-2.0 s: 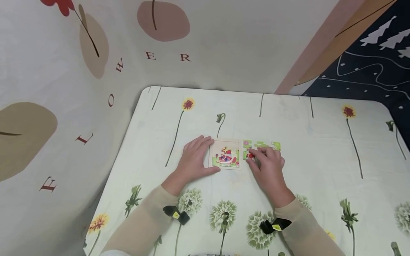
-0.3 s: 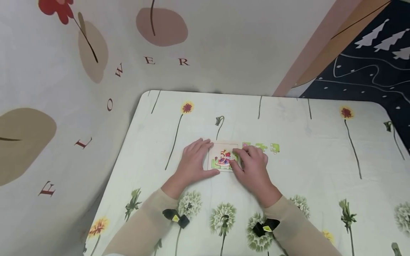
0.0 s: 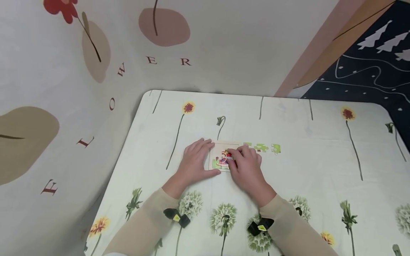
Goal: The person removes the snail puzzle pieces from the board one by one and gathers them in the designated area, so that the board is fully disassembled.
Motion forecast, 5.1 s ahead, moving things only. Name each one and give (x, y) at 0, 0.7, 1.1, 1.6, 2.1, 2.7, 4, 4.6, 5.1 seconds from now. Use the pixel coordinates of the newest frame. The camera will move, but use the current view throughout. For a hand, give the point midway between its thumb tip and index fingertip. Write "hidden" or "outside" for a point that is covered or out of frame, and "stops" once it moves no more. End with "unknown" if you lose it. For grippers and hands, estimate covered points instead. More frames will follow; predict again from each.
red and orange snail shell puzzle piece: (226, 154) (226, 154) (226, 154) (226, 154) (227, 154) (228, 153) (258, 156) (261, 159) (261, 159)
right hand: (222, 155) (221, 153) (220, 154) (220, 154) (221, 154) (224, 153) (255, 156) (260, 161) (259, 162)

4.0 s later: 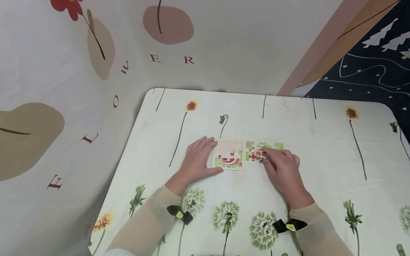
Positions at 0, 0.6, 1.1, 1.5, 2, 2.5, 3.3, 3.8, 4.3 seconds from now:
right hand: (257, 155) (262, 159) (261, 161) (262, 160) (257, 160) (242, 159) (229, 156) stops

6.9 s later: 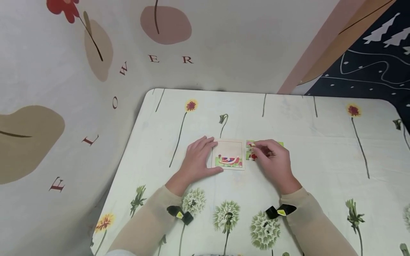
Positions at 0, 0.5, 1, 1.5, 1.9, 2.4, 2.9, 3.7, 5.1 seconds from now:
snail face puzzle piece with green edge: (252, 146) (273, 147) (277, 148) (281, 154) (280, 157) (278, 158) (278, 158) hidden (281, 159)
right hand: (248, 147) (270, 148) (276, 150) (281, 150) (277, 155) (274, 156) (278, 153) (251, 152) (214, 161)

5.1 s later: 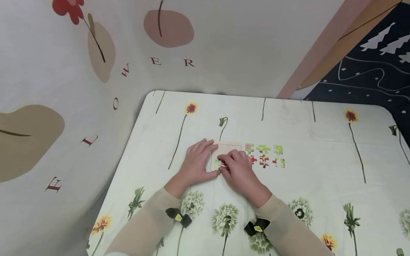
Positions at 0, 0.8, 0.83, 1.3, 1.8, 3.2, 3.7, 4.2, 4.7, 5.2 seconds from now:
green corner puzzle piece: (218, 164) (218, 164) (218, 164) (218, 165) (223, 165) (251, 172) (250, 173) (251, 172) hidden hidden
right hand: (213, 163) (213, 163) (213, 164) (213, 164) (220, 164) (246, 167) (244, 168) (245, 169) (238, 170) (222, 165)

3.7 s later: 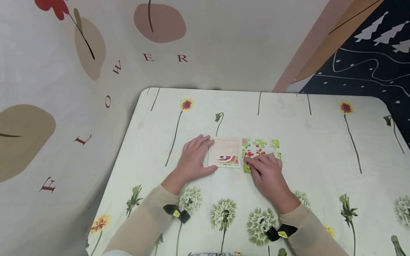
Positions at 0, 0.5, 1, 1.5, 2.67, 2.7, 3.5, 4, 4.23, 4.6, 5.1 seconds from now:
purple and red striped puzzle piece: (224, 160) (224, 160) (224, 160) (222, 160) (224, 161) (224, 161) (222, 162) (224, 162) (231, 162) (245, 162) (258, 166)
right hand: (241, 162) (242, 163) (235, 165) (219, 160) (220, 162) (220, 162) (219, 162) (221, 163) (227, 161) (242, 164) (255, 168)

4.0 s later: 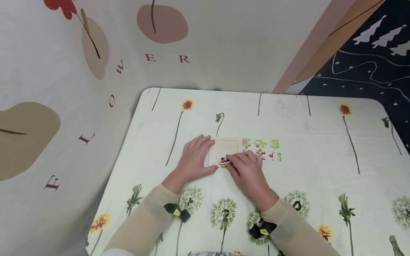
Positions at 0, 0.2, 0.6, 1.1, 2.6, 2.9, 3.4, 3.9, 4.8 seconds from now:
purple and red striped puzzle piece: (224, 162) (231, 161) (245, 162) (258, 166) stops
right hand: (222, 162) (228, 161) (242, 164) (255, 168) (258, 166) (245, 164) (229, 159) stops

